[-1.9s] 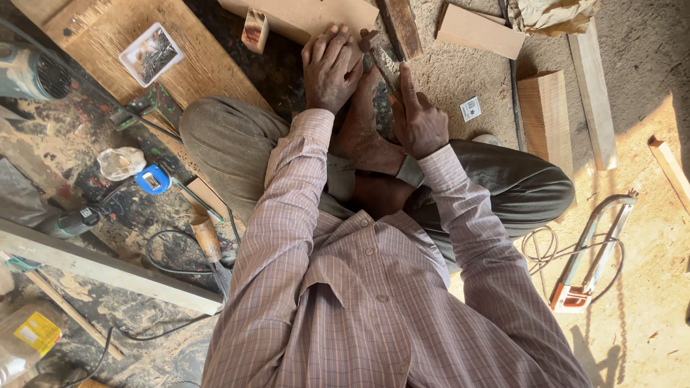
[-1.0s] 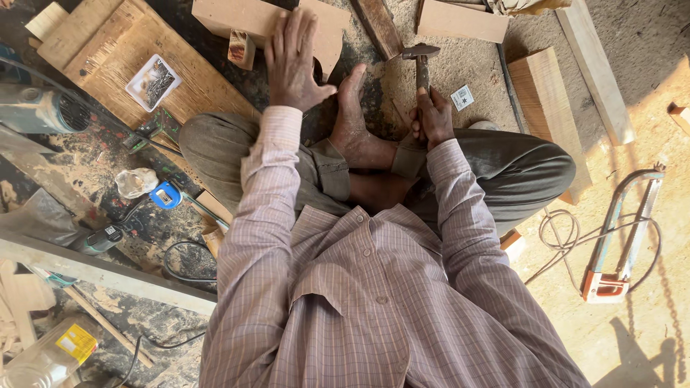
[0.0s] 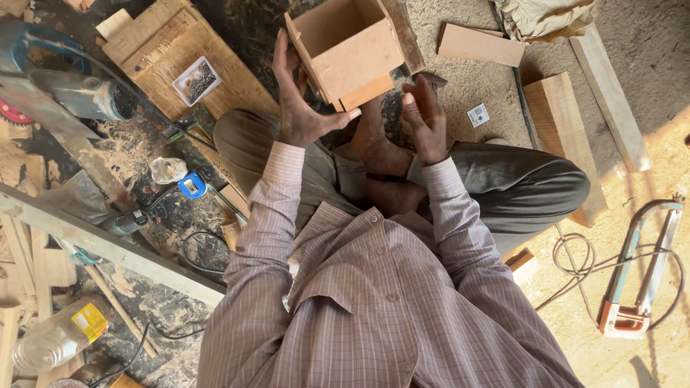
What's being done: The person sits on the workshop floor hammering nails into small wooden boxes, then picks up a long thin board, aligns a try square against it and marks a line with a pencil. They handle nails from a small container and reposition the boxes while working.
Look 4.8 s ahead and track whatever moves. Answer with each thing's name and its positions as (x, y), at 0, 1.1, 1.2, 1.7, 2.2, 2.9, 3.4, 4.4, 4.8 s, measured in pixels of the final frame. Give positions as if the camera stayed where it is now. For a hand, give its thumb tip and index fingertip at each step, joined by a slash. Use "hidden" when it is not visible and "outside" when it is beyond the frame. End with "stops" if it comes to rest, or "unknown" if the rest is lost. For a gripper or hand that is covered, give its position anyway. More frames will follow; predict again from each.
two-compartment wooden box: (346, 51) (329, 38) (325, 41) (317, 57) (318, 68) (316, 69) (317, 56) (315, 57) (317, 63)
left hand: (354, 111)/(280, 39) (296, 109)/(260, 75) (302, 103)/(272, 66) (325, 104)/(315, 67) (324, 105)/(313, 67) (327, 103)/(312, 63) (258, 74)/(252, 59) (199, 69)/(193, 66) (219, 64)/(219, 60)
right hand: (406, 99)/(423, 72) (348, 88)/(373, 17) (339, 90)/(360, 17) (329, 80)/(340, 12) (319, 99)/(344, 26) (320, 95)/(342, 25) (329, 96)/(356, 17) (326, 94)/(353, 18) (326, 96)/(351, 20)

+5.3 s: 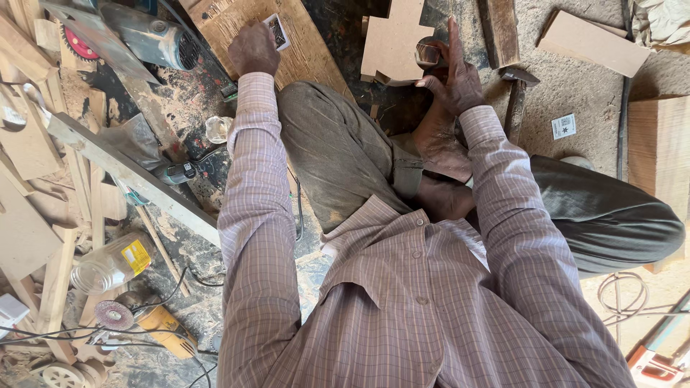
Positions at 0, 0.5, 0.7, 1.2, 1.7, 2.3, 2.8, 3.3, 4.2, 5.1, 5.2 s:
hammer with wooden handle: (516, 100) (516, 100) (516, 100) (516, 100) (516, 100) (516, 100) (516, 100) (516, 100) (446, 92) (447, 89) (442, 91)
two-compartment wooden box: (398, 32) (398, 31) (398, 31) (396, 39) (391, 38) (386, 46) (384, 46) (385, 49) (390, 52) stops
left hand: (274, 45)/(271, 32) (269, 31)/(265, 17) (260, 26)/(263, 16) (263, 23)/(257, 11) (393, 72)/(400, 65) (392, 71)/(391, 55) (393, 71)/(388, 55) (399, 76)/(391, 61) (410, 76)/(403, 65) stops
right hand: (403, 83)/outside (404, 84)/outside (405, 84)/outside (401, 76)/outside (396, 80)/(445, 2) (395, 77)/(435, 13) unknown

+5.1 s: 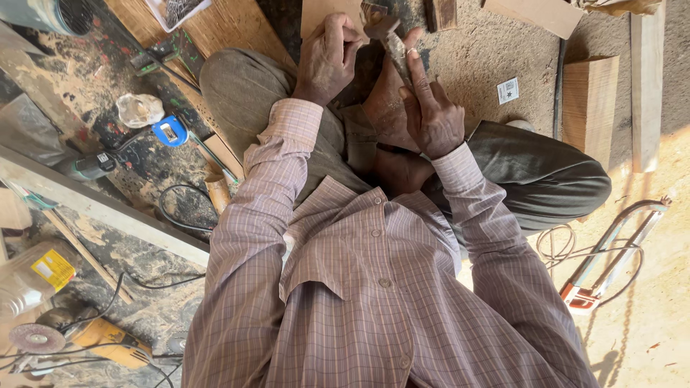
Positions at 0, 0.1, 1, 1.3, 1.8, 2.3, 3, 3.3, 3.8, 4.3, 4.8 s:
hammer with wooden handle: (396, 54) (390, 56) (399, 59) (397, 53) (389, 56) (408, 49) (384, 52) (400, 52) (453, 72) (445, 75) (444, 74)
two-compartment wooden box: (334, 11) (334, 11) (339, 7) (338, 7) (337, 6) (340, 2) outside stops
left hand: (360, 40)/(349, 28) (359, 40)/(349, 29) (358, 48)/(345, 21) (359, 45)/(347, 23) (360, 45)/(347, 21) (360, 44)/(347, 23) (360, 42)/(347, 17) (362, 45)/(350, 24) (190, 4)/outside (185, 6)/outside (180, 6)/outside
right hand: (401, 91)/(413, 55) (400, 90)/(411, 54) (402, 95)/(418, 59) (404, 91)/(420, 54) (400, 87)/(411, 51) (408, 85)/(426, 50) (400, 88)/(405, 53) (405, 89)/(431, 48) (442, 107)/(457, 85) (436, 105)/(452, 85) (434, 104)/(452, 83)

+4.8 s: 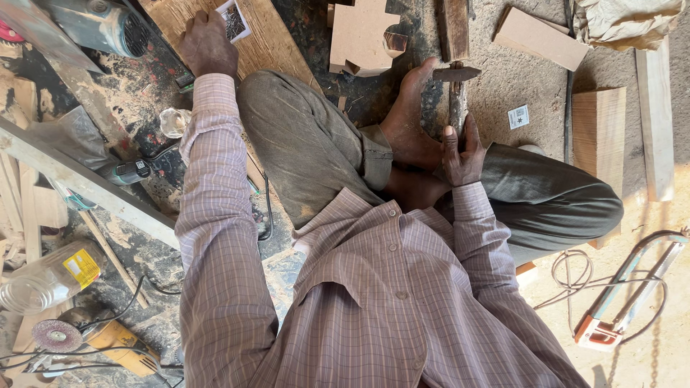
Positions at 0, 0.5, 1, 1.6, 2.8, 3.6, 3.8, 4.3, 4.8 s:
left hand: (220, 37)/(215, 16) (265, 28)/(270, 29) (335, 43)/(339, 36) (234, 30)/(226, 22) (220, 12)/(222, 12) (235, 25)/(233, 11) (242, 22)/(239, 16) (229, 13)/(224, 13) (312, 39)/(315, 37)

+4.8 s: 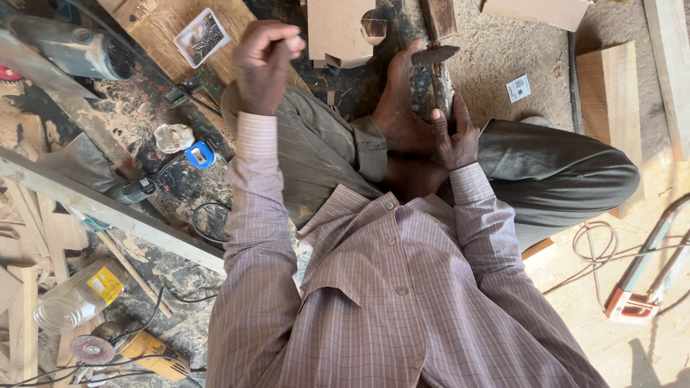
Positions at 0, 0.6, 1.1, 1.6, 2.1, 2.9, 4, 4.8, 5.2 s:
hammer with wooden handle: (440, 82) (438, 81) (438, 81) (428, 88) (403, 74) (390, 67) (395, 61) (386, 68) (392, 59)
left hand: (292, 37)/(293, 35) (335, 48)/(339, 38) (338, 48)/(340, 38) (340, 47)/(333, 33) (348, 53)/(338, 39) (352, 54)/(340, 38) (355, 58)/(349, 38) (350, 58)/(352, 47) (348, 54)/(352, 47)
right hand: (435, 114)/(459, 93) (432, 113)/(455, 90) (432, 114)/(454, 88) (427, 117)/(446, 88) (408, 105)/(426, 70) (399, 98)/(413, 60) (404, 96)/(419, 60) (402, 94)/(413, 56) (403, 91)/(413, 54)

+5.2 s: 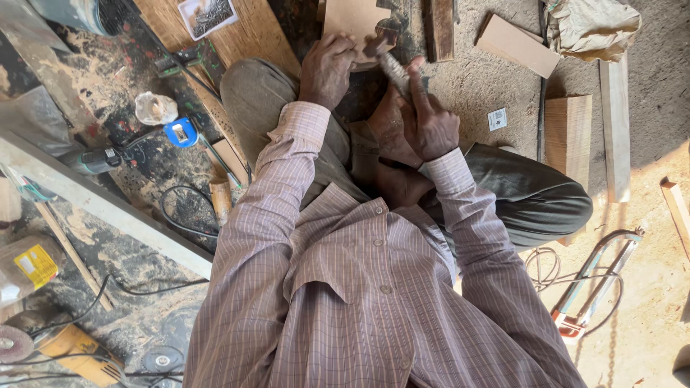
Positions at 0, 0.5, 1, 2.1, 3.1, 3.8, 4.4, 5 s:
hammer with wooden handle: (395, 71) (385, 77) (390, 72) (456, 88) (469, 70) (465, 62) stops
two-compartment wooden box: (355, 19) (355, 20) (354, 15) (373, 11) outside stops
left hand: (349, 60)/(354, 54) (350, 65)/(353, 61) (353, 60)/(354, 52) (382, 72)/(378, 65) (298, 142)/(277, 126) (273, 148)/(255, 124) (273, 143)/(259, 120) (265, 141)/(256, 118)
right hand: (400, 103)/(415, 70) (394, 108)/(406, 76) (400, 104)/(415, 71) (442, 92)/(467, 84) (454, 79)/(478, 40) (437, 64)/(451, 68) (419, 72)/(430, 47) (399, 73)/(411, 45)

